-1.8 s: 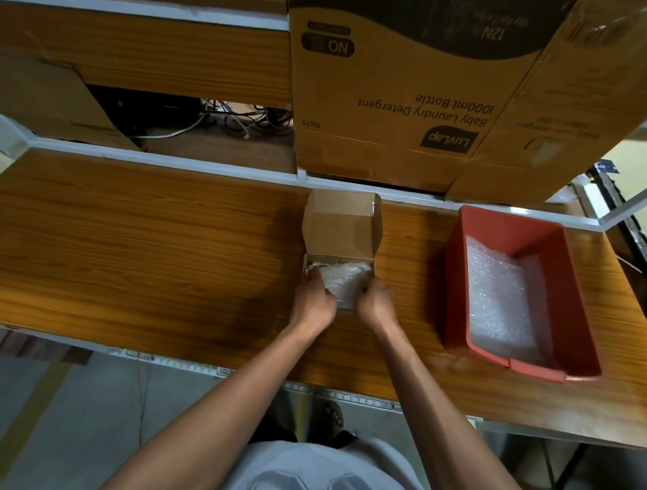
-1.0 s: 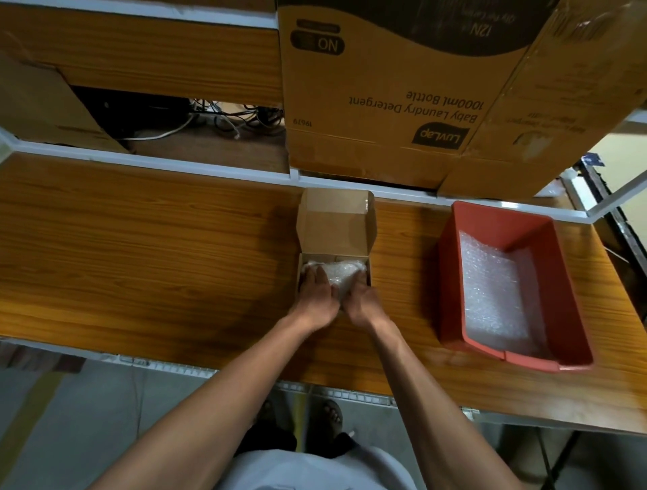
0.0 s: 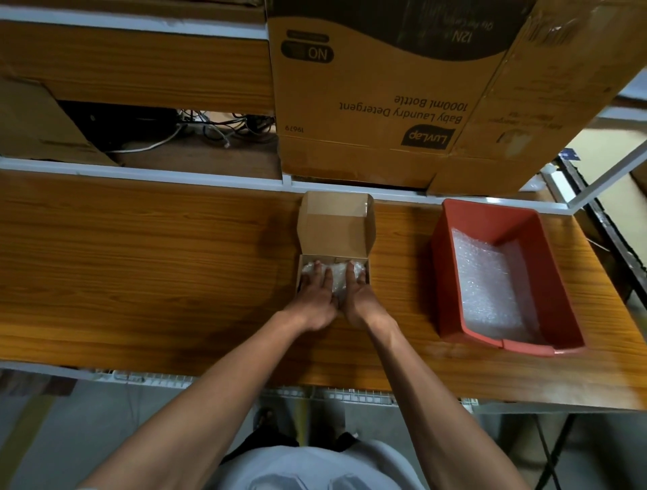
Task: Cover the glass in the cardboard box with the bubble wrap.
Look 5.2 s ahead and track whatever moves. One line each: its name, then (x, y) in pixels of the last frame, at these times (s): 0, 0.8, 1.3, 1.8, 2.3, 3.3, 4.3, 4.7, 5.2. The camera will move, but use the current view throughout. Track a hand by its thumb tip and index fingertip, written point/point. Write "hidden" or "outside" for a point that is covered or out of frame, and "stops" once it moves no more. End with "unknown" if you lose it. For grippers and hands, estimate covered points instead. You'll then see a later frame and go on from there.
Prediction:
clear bubble wrap sheet: (487, 287) (487, 287) (487, 287) (475, 286) (492, 273) (415, 225) (375, 221) (367, 223) (367, 224)
left hand: (340, 304)/(330, 268) (339, 271)/(343, 248) (491, 271)/(494, 260) (470, 257)/(471, 241) (510, 238)/(493, 225) (404, 198)/(403, 179) (361, 193)/(359, 191) (355, 185)/(326, 174) (348, 212)/(344, 197)
right hand: (338, 297)/(356, 261) (395, 284)/(387, 266) (488, 310)/(504, 294) (486, 313)/(504, 277) (486, 267)/(542, 252) (448, 202)/(476, 202) (413, 193)/(414, 210) (391, 200)/(395, 204) (390, 220)/(392, 215)

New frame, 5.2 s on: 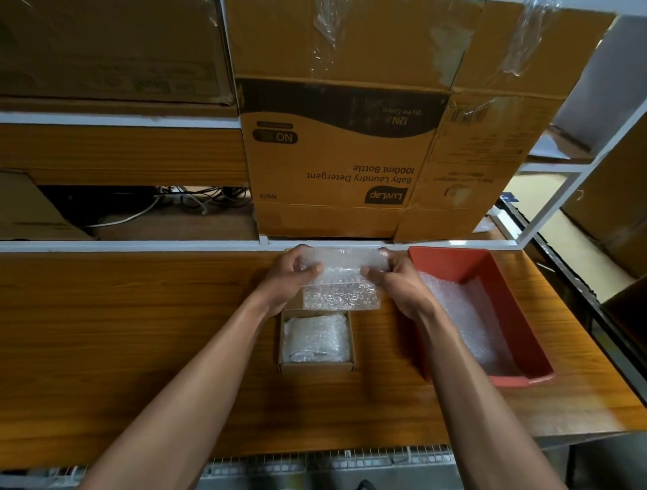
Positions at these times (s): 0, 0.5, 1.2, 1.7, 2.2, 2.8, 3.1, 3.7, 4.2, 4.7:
clear bubble wrap sheet: (342, 278) (343, 286) (328, 294) (322, 304) (319, 296) (314, 297) (316, 297) (314, 305) (312, 335) (308, 332)
left hand: (323, 268)/(318, 254) (302, 268)/(320, 277) (309, 295)/(307, 279) (319, 308)/(316, 290) (317, 297)/(314, 287) (301, 285)/(292, 276) (320, 292)/(307, 269) (275, 286)/(280, 298) (272, 313)/(266, 307) (273, 314)/(258, 297)
right hand: (361, 272)/(362, 268) (383, 273)/(362, 274) (347, 293)/(348, 274) (334, 300)/(343, 278) (327, 294)/(337, 269) (333, 275)/(339, 253) (326, 274)/(325, 258) (355, 279)/(359, 263) (363, 317)/(359, 311) (324, 332)/(323, 314)

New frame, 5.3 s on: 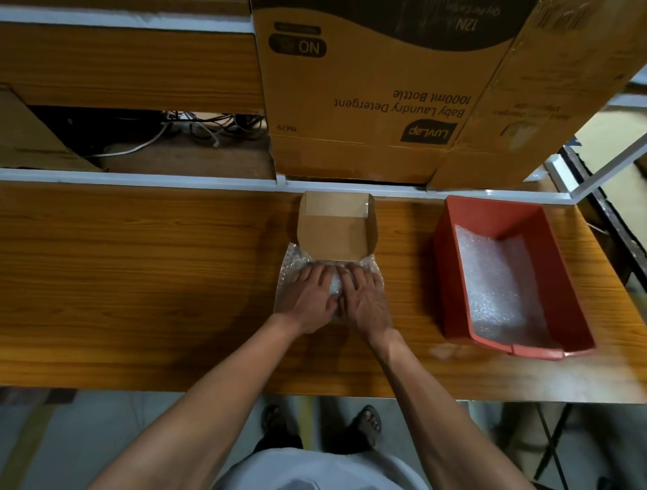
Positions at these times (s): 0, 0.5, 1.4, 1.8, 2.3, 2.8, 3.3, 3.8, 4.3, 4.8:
left hand: (337, 294)/(330, 269) (343, 296)/(322, 268) (305, 279)/(305, 259) (304, 271)/(303, 261) (315, 287)/(307, 276) (311, 285)/(309, 269) (316, 292)/(307, 277) (308, 302)/(307, 293) (307, 311)/(304, 308) (308, 321)/(307, 313)
right hand: (334, 293)/(341, 269) (341, 292)/(346, 266) (338, 297)/(345, 269) (318, 290)/(318, 271) (318, 289)/(323, 269) (318, 289)/(323, 262) stops

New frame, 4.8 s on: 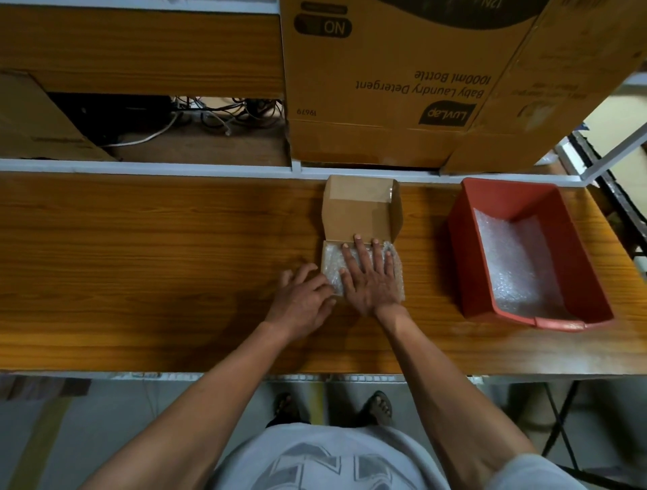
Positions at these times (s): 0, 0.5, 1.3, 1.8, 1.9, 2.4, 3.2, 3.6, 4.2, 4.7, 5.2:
left hand: (334, 300)/(331, 294) (330, 307)/(334, 287) (327, 305)/(331, 286) (334, 304)/(333, 288) (331, 289)/(333, 275) (333, 273)/(333, 258) (358, 270)/(359, 243) stops
right hand: (343, 268)/(348, 243) (344, 268)/(350, 243) (343, 268)/(350, 243) (344, 268)/(351, 242) (344, 268)/(351, 243) (345, 268)/(352, 242) (374, 284)/(373, 260) (372, 301)/(375, 301) (368, 294)/(387, 277) (373, 292)/(392, 272) (375, 279)/(391, 260)

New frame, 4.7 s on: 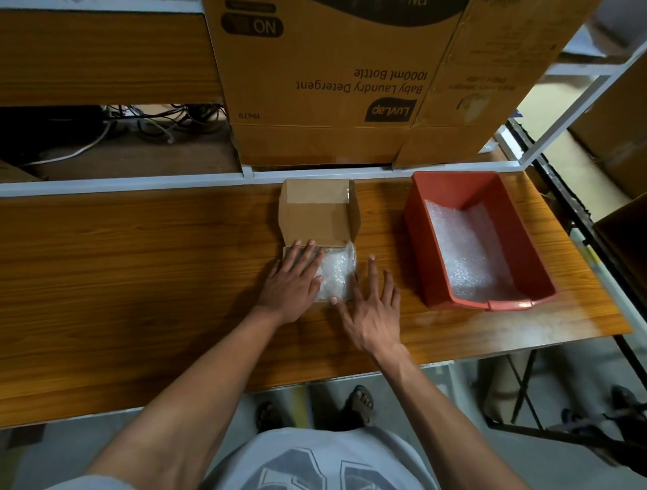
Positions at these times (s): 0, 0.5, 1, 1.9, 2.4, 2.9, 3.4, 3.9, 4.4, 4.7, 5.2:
left hand: (320, 275)/(320, 249) (320, 276)/(320, 249) (321, 276)/(320, 249) (320, 276)/(319, 250) (320, 276)/(319, 249) (319, 276)/(319, 249) (319, 276)/(319, 250) (318, 277)/(304, 254) (323, 277)/(292, 254) stops
right hand: (335, 296)/(353, 272) (336, 283)/(351, 260) (332, 267)/(349, 260) (334, 267)/(350, 247) (333, 266)/(350, 253) (332, 283)/(346, 280) (336, 285)/(345, 298) (327, 274)/(333, 253) (325, 278)/(332, 255) (325, 279)/(333, 255) (325, 278)/(334, 247)

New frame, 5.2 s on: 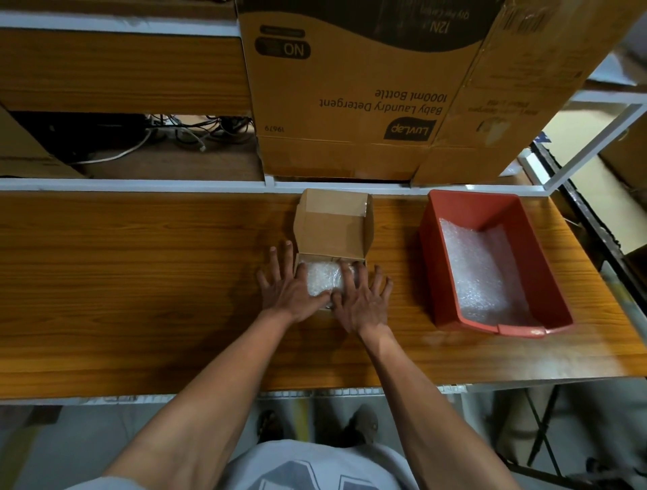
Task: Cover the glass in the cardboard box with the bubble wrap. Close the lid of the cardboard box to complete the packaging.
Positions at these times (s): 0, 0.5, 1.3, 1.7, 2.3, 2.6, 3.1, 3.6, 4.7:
small brown cardboard box: (332, 252) (332, 252) (332, 252) (332, 252) (332, 252) (332, 252) (334, 253) (333, 280) (330, 296)
left hand: (334, 290)/(302, 261) (310, 314)/(307, 303) (302, 324)/(300, 306) (314, 317)/(311, 306) (317, 331)/(320, 307) (312, 299)/(317, 291) (289, 217)/(297, 225) (283, 237)/(302, 246) (298, 298)/(287, 290)
right hand: (333, 287)/(345, 258) (319, 290)/(310, 271) (319, 288)/(310, 270) (319, 288)/(310, 268) (319, 290)/(310, 269) (330, 278)/(321, 258) (391, 224)/(378, 232) (382, 241)/(361, 252) (362, 296)/(373, 297)

